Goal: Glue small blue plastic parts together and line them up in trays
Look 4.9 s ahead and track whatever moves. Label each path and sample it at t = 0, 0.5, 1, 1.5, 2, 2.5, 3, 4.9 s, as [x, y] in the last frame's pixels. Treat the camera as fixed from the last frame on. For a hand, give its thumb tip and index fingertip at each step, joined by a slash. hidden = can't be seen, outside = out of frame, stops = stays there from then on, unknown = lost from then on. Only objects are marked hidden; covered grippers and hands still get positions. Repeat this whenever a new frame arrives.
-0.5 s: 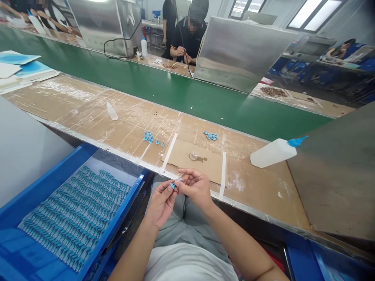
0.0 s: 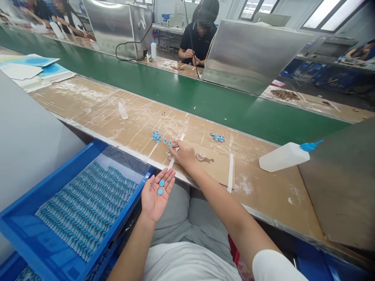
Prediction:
small blue plastic disc: [162, 183] [163, 181] hidden hidden hidden [176, 186] [188, 185] [184, 183]
small blue plastic disc: [160, 191] [162, 190] [170, 193] [174, 195] [172, 196] [173, 195] hidden [178, 196]
left hand: [157, 175]/[167, 169] [157, 174]/[166, 167] [170, 179]/[177, 174] [178, 183]/[181, 175] [177, 183]/[177, 174] [176, 182]/[176, 174] [186, 186]/[187, 179] [182, 185]/[181, 179]
right hand: [172, 148]/[173, 142] [169, 177]/[165, 170] [173, 188]/[169, 187] [177, 191]/[178, 194] [180, 194]/[175, 194] [182, 192]/[181, 186] [191, 187]/[189, 187] [224, 152]/[223, 153]

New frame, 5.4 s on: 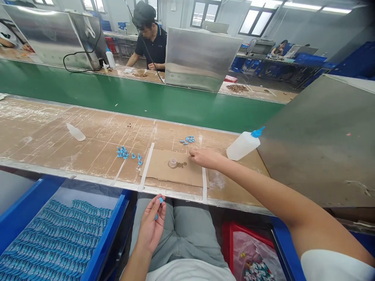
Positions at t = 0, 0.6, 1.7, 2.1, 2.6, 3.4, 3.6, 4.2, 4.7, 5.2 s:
small blue plastic disc: [161, 200] [160, 198] [164, 187] [167, 192] [167, 193] [167, 200] [167, 204] [164, 211] [165, 214] [162, 205]
small blue plastic figure: [190, 155] [190, 154] [181, 166] [173, 187] [171, 191] [171, 194] [172, 196] [169, 202] [170, 204] [169, 198]
left hand: [159, 203]/[159, 195] [159, 202]/[158, 194] [162, 190]/[161, 184] [165, 194]/[167, 189] [165, 195]/[167, 190] [165, 200]/[167, 196] [167, 204]/[167, 200] [164, 207]/[162, 208] [167, 212]/[163, 210] [160, 205]/[162, 209]
right hand: [194, 158]/[194, 161] [191, 156]/[190, 154] [179, 169]/[181, 162] [174, 192]/[175, 185] [173, 195]/[173, 189] [170, 199]/[171, 191] [170, 203]/[171, 193] [165, 209]/[168, 200] [166, 213]/[167, 202] [164, 203]/[168, 190]

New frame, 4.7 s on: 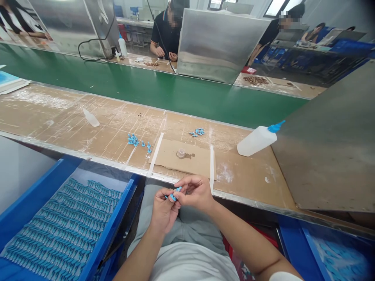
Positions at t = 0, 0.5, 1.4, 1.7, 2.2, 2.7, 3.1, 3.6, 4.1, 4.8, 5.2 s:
small blue plastic disc: [173, 197] [170, 190] [145, 156] stops
small blue plastic disc: hidden hidden [137, 192] [132, 192] [141, 189] [155, 189] [159, 188] [160, 182] [161, 184] stops
small blue plastic disc: hidden hidden [138, 199] [133, 199] [141, 195] [151, 199] [152, 196] hidden hidden hidden hidden
small blue plastic figure: [178, 190] [176, 184] hidden hidden [143, 152] stops
left hand: [175, 196]/[171, 194] [168, 189]/[169, 193] [136, 186]/[140, 176] [129, 187]/[133, 177] [131, 184]/[142, 173] [151, 188]/[156, 184] [160, 191]/[159, 185] [160, 186]/[159, 180] stops
right hand: [174, 196]/[175, 187] [172, 188]/[177, 176] [145, 157]/[148, 148] [143, 155]/[144, 148] [143, 194]/[139, 188] [165, 195]/[158, 193] [164, 192]/[158, 188] [169, 186]/[163, 182] unknown

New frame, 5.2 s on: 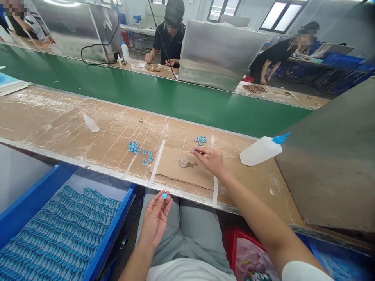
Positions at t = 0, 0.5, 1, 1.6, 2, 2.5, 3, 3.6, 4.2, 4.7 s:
small blue plastic disc: [165, 196] [167, 196] [173, 185] [174, 189] [174, 190] [174, 194] [175, 198] [173, 207] [173, 210] [171, 213]
small blue plastic figure: [194, 151] [187, 159] [188, 172] [181, 188] [180, 189] [179, 192] [181, 192] [176, 199] stops
left hand: [162, 198]/[163, 191] [165, 199]/[165, 192] [171, 188]/[172, 182] [174, 193]/[173, 185] [174, 193]/[172, 185] [175, 198]/[172, 190] [176, 203]/[172, 195] [176, 210]/[169, 205] [174, 211]/[168, 207] [172, 211]/[166, 208]
right hand: [194, 151]/[193, 149] [188, 160]/[184, 159] [191, 175]/[192, 169] [183, 193]/[184, 186] [182, 194]/[183, 188] [180, 196]/[181, 191] [180, 197]/[183, 187] [175, 204]/[177, 190] [175, 209]/[175, 188] [171, 210]/[169, 193]

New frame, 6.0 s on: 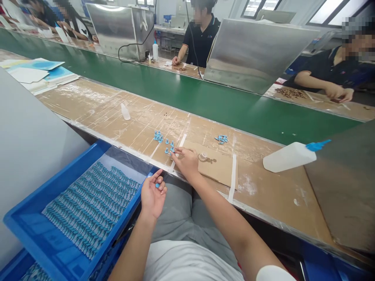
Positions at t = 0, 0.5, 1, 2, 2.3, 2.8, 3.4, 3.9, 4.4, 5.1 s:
small blue plastic disc: [158, 185] [157, 186] [166, 185] [182, 184] [182, 186] [182, 186] [179, 185] [178, 185] [183, 176] [197, 178]
small blue plastic figure: [182, 168] [176, 158] [171, 151] stops
small blue plastic figure: hidden hidden hidden [224, 141] [221, 142] [222, 141] [222, 148] [209, 153] [211, 151] [205, 177]
left hand: [158, 176]/[162, 171] [156, 178]/[158, 174] [162, 175]/[171, 170] [182, 187]/[181, 180] [182, 189]/[182, 182] [182, 189]/[181, 182] [179, 189]/[178, 181] [178, 189]/[176, 181] [183, 179]/[181, 173] [195, 178]/[196, 173]
right hand: [174, 153]/[175, 150] [172, 154]/[173, 150] [168, 190]/[167, 184] [226, 140]/[225, 143] [221, 141]/[223, 143] [222, 143]/[220, 142] [221, 150]/[220, 147] [210, 154]/[208, 152] [212, 152]/[212, 149] [206, 181]/[208, 175]

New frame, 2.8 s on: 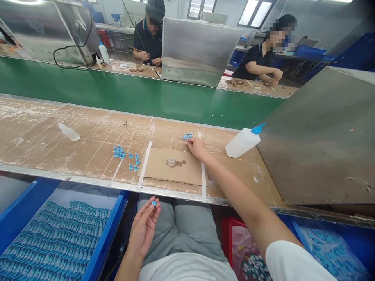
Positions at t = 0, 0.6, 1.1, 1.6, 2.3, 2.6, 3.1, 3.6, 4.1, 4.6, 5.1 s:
small blue plastic disc: [154, 203] [150, 204] [148, 205] [151, 194] [161, 194] [161, 196] [160, 197] [161, 202] [159, 214] [158, 214] [162, 221]
small blue plastic figure: [187, 141] [188, 149] [175, 159] [176, 156] [168, 192] [167, 193] [166, 196] [167, 197] [164, 204] [164, 204] [167, 209]
left hand: [154, 207]/[153, 198] [150, 209]/[149, 199] [148, 210]/[146, 200] [150, 198]/[149, 190] [159, 196]/[161, 189] [159, 197]/[161, 191] [160, 199]/[161, 192] [162, 204]/[161, 197] [161, 216]/[157, 211] [161, 216]/[155, 212] [164, 223]/[157, 219]
right hand: [188, 143]/[186, 142] [187, 151]/[186, 149] [176, 160]/[173, 158] [177, 157]/[176, 154] [170, 196]/[171, 189] [170, 198]/[171, 191] [167, 200]/[168, 193] [167, 202]/[171, 189] [161, 213]/[164, 193] [159, 214]/[162, 196] [160, 221]/[163, 204]

